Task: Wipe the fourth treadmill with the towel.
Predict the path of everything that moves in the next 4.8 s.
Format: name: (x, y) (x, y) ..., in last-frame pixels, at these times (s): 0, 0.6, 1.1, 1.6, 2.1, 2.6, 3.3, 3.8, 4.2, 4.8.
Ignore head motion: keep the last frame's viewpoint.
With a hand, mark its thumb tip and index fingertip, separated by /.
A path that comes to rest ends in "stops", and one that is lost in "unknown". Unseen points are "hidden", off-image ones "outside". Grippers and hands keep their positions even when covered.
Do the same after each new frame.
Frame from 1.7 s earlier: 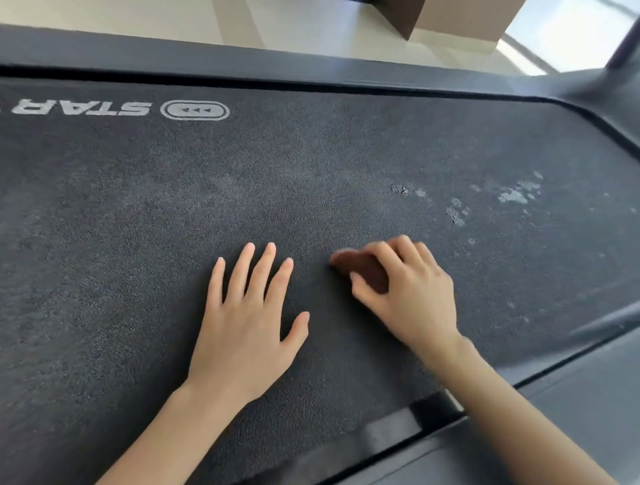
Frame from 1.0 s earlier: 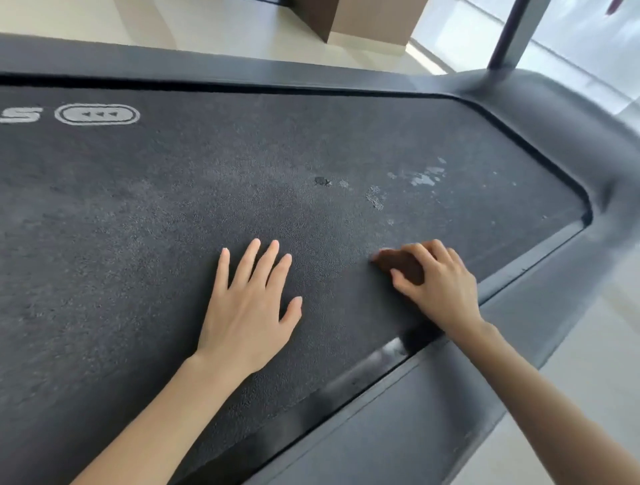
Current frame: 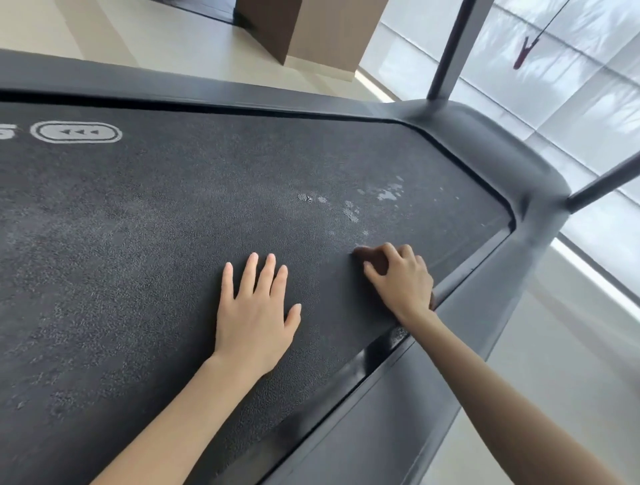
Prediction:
brown towel: (379, 261) (296, 192) (366, 250) (344, 191) (403, 273) (408, 210) (441, 241) (425, 251) (387, 219) (371, 204)
left hand: (298, 301)/(282, 259) (283, 263)/(257, 236) (335, 259)/(309, 228) (334, 261)/(312, 229) (345, 258)/(333, 226) (357, 241)/(345, 214) (367, 243)/(351, 216) (374, 239)/(351, 218) (371, 241)/(348, 222) (376, 239)/(352, 219)
right hand: (367, 262)/(380, 254) (287, 196)/(292, 185) (358, 252)/(358, 242) (340, 195)/(343, 183) (398, 271)/(396, 261) (404, 210)/(412, 205) (434, 242)/(438, 233) (419, 250)/(422, 245) (380, 219)/(383, 212) (365, 205)/(369, 198)

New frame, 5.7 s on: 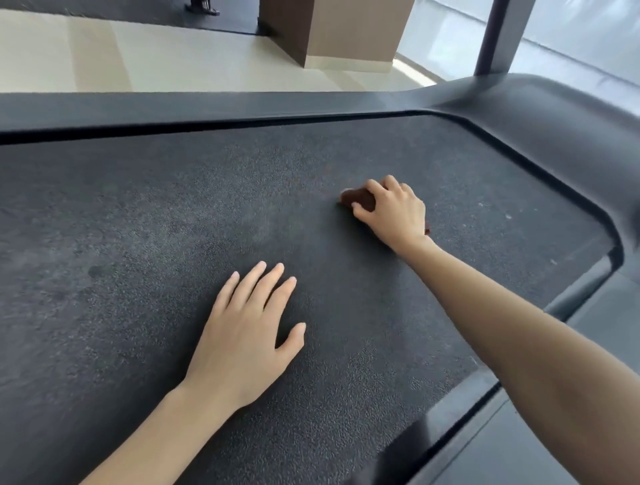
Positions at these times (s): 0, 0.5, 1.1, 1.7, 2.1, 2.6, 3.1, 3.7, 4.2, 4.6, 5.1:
brown towel: (366, 200) (405, 339) (426, 256) (488, 273) (486, 208) (468, 259) (404, 201) (433, 262) (396, 176) (424, 237) (518, 241)
left hand: (302, 321)/(291, 279) (358, 300)/(350, 249) (361, 301)/(351, 254) (412, 292)/(399, 251) (420, 288)/(399, 251) (423, 288)/(403, 252) (400, 262)/(379, 232) (397, 263)/(380, 228) (397, 264)/(377, 237) (394, 267)/(381, 231) (485, 280)/(466, 244)
right hand: (355, 203)/(367, 190) (390, 335)/(392, 316) (416, 256)/(433, 249) (473, 276)/(485, 261) (474, 212)/(485, 203) (463, 263)/(465, 252) (399, 203)/(403, 192) (422, 261)/(419, 249) (388, 178)/(396, 169) (418, 237)/(422, 228) (506, 243)/(514, 234)

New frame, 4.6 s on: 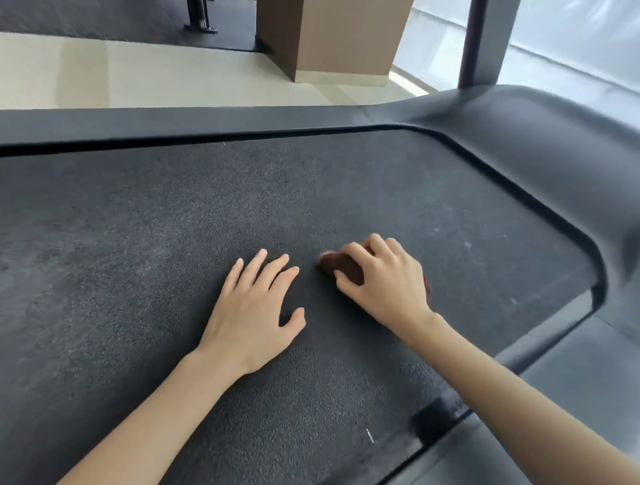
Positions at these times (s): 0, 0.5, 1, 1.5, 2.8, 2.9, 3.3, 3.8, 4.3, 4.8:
brown towel: (350, 269) (472, 275) (480, 264) (481, 290) (460, 212) (459, 203) (432, 232) (423, 300) (488, 415) outside
left hand: (303, 306)/(297, 261) (413, 325)/(402, 278) (413, 325)/(402, 279) (417, 324)/(400, 289) (413, 328)/(392, 289) (413, 327)/(393, 289) (414, 326)/(391, 291) (373, 362)/(368, 331) (369, 407)/(382, 365) outside/(407, 464)
right hand: (340, 270)/(350, 258) (456, 276)/(468, 266) (470, 263)/(485, 257) (465, 291)/(476, 279) (447, 216)/(459, 208) (448, 206)/(461, 199) (422, 237)/(430, 226) (410, 300)/(421, 288) (454, 404)/(470, 386) outside

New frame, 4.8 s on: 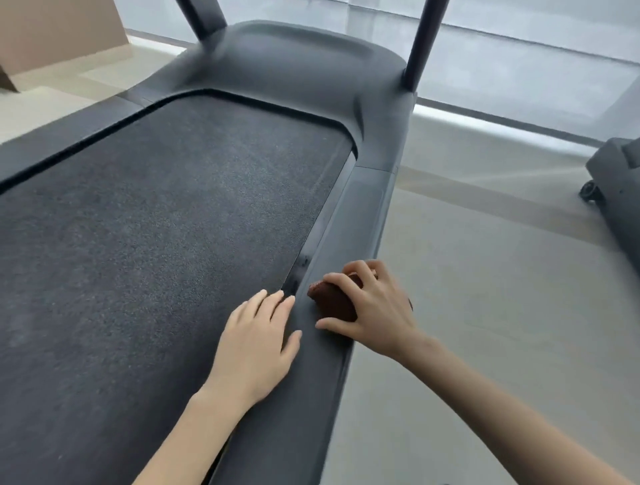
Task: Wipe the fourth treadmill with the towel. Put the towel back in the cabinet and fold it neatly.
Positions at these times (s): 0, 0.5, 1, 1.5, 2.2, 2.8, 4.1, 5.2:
brown towel: (340, 303) (374, 304) (544, 311) outside hidden hidden hidden hidden
left hand: (297, 332)/(290, 296) (347, 362)/(329, 318) (476, 325)/(474, 291) (627, 243)/(582, 218) unknown
right hand: (316, 320)/(329, 283) (357, 312)/(361, 287) (526, 313)/(528, 289) outside unknown

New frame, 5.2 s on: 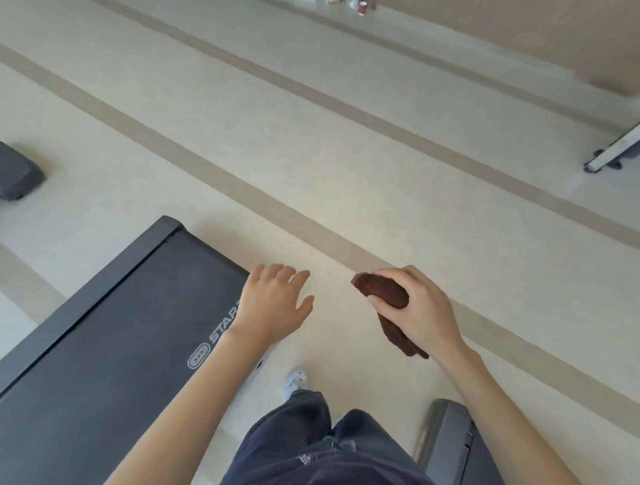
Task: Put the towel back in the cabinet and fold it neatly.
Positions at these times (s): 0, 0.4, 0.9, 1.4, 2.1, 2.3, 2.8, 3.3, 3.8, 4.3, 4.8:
brown towel: (391, 299) (394, 229) (458, 148) (458, 108) (417, 13) (411, 4) outside outside outside outside outside
left hand: (310, 290)/(307, 265) (322, 225)/(316, 214) (399, 148)/(393, 137) (404, 121)/(399, 111) (375, 28)/(371, 22) (371, 24)/(366, 19) outside outside outside outside outside
right hand: (373, 298)/(373, 277) (376, 226)/(378, 210) (444, 148)/(443, 137) (446, 108)/(446, 100) (408, 14)/(407, 8) (403, 4)/outside outside outside outside outside outside

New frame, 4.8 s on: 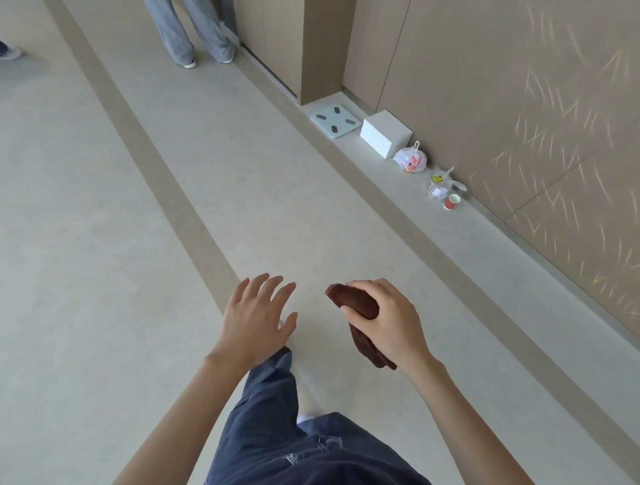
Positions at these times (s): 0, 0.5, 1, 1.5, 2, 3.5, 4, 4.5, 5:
brown towel: (363, 309) (324, 160) (315, 112) (323, 41) (308, 10) outside outside outside outside
left hand: (290, 317)/(286, 291) (271, 177)/(270, 159) (271, 125)/(271, 113) (286, 55)/(285, 47) (276, 20)/(278, 14) outside outside outside outside
right hand: (345, 308)/(345, 289) (311, 159)/(313, 147) (303, 111)/(305, 103) (314, 41)/(316, 34) (299, 9)/(303, 5) outside outside outside outside

